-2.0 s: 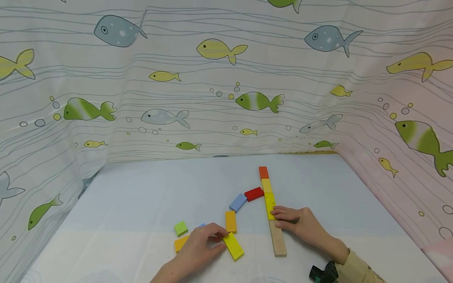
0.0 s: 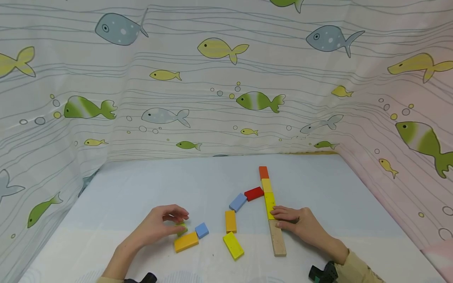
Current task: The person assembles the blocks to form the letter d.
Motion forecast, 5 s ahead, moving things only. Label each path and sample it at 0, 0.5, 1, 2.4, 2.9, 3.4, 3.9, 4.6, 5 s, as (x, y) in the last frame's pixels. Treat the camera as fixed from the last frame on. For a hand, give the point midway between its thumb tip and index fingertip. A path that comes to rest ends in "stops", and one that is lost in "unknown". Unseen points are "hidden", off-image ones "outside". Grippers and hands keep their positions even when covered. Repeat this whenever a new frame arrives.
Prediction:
long orange block: (186, 242) (187, 242) (187, 242) (193, 245) (204, 243) (225, 243) (248, 251) (257, 260) (256, 260)
left hand: (183, 224) (182, 237) (184, 243) (193, 245) (204, 246) (224, 245) (249, 253) (258, 262) (257, 262)

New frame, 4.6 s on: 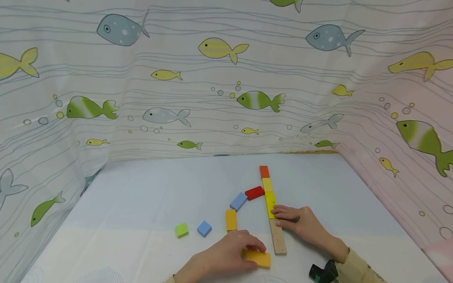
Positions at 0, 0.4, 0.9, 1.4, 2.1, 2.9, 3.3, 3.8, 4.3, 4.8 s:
small blue square block: (205, 229) (205, 229) (205, 229) (205, 229) (205, 229) (205, 228) (206, 228) (207, 228) (208, 225) (217, 223)
left hand: (258, 261) (257, 260) (257, 261) (257, 260) (234, 239) (200, 228) (200, 228) (201, 228) (202, 225) (210, 223)

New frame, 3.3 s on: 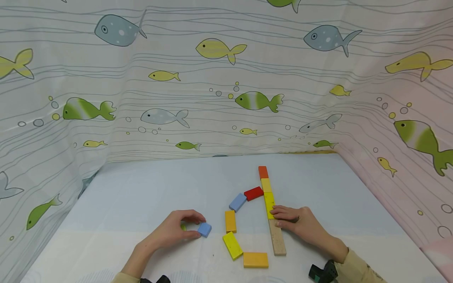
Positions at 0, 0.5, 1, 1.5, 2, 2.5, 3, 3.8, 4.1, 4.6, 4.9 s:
small blue square block: (205, 230) (206, 229) (206, 226) (215, 224) (236, 234) (260, 251) (273, 256) (277, 263) stops
left hand: (199, 230) (200, 229) (201, 226) (209, 224) (231, 235) (254, 251) (268, 256) (273, 266) stops

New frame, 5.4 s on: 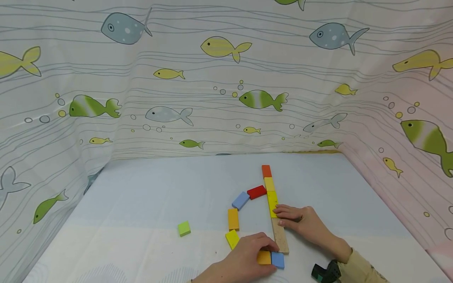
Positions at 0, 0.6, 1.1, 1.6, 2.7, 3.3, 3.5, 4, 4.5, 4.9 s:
small green square block: (184, 229) (184, 229) (184, 229) (184, 229) (185, 227) (190, 223) (192, 222) (197, 219) (230, 225) (268, 244)
left hand: (275, 263) (275, 264) (274, 263) (247, 239) (182, 230) (186, 224) (189, 221) (195, 220) (229, 226) (268, 246)

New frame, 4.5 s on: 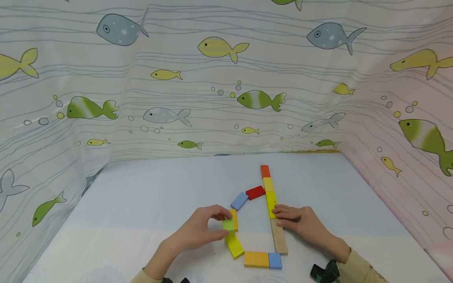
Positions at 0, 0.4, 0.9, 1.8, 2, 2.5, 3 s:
small green square block: (228, 226) (266, 244) (285, 258) (288, 263) (288, 263) (285, 262) (284, 262)
left hand: (227, 227) (266, 247) (286, 263) (289, 266) (289, 265) (286, 264) (285, 263)

